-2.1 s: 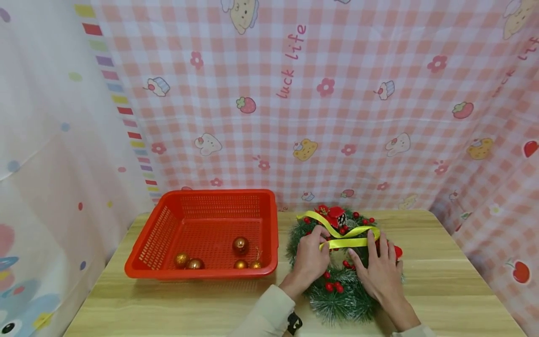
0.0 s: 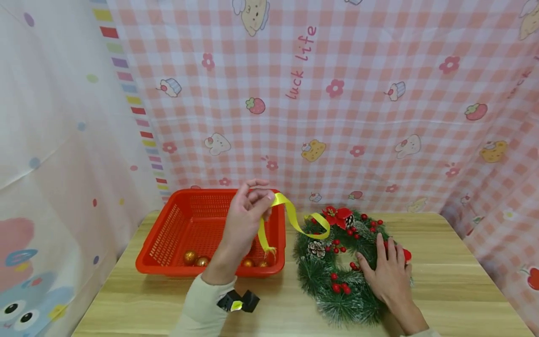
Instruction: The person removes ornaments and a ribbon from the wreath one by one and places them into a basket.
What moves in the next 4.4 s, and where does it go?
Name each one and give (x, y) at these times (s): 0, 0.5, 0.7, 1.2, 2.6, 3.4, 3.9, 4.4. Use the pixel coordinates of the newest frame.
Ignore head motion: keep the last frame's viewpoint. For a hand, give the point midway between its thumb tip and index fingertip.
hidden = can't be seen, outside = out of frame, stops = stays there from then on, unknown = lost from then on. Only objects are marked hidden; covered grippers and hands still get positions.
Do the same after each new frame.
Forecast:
yellow satin ribbon: (291, 211) (265, 226) (260, 229) (256, 229) (281, 227) (243, 200) (201, 187) (207, 205)
left hand: (271, 189) (226, 201) (222, 206) (224, 212) (281, 222) (242, 195) (194, 183) (203, 198)

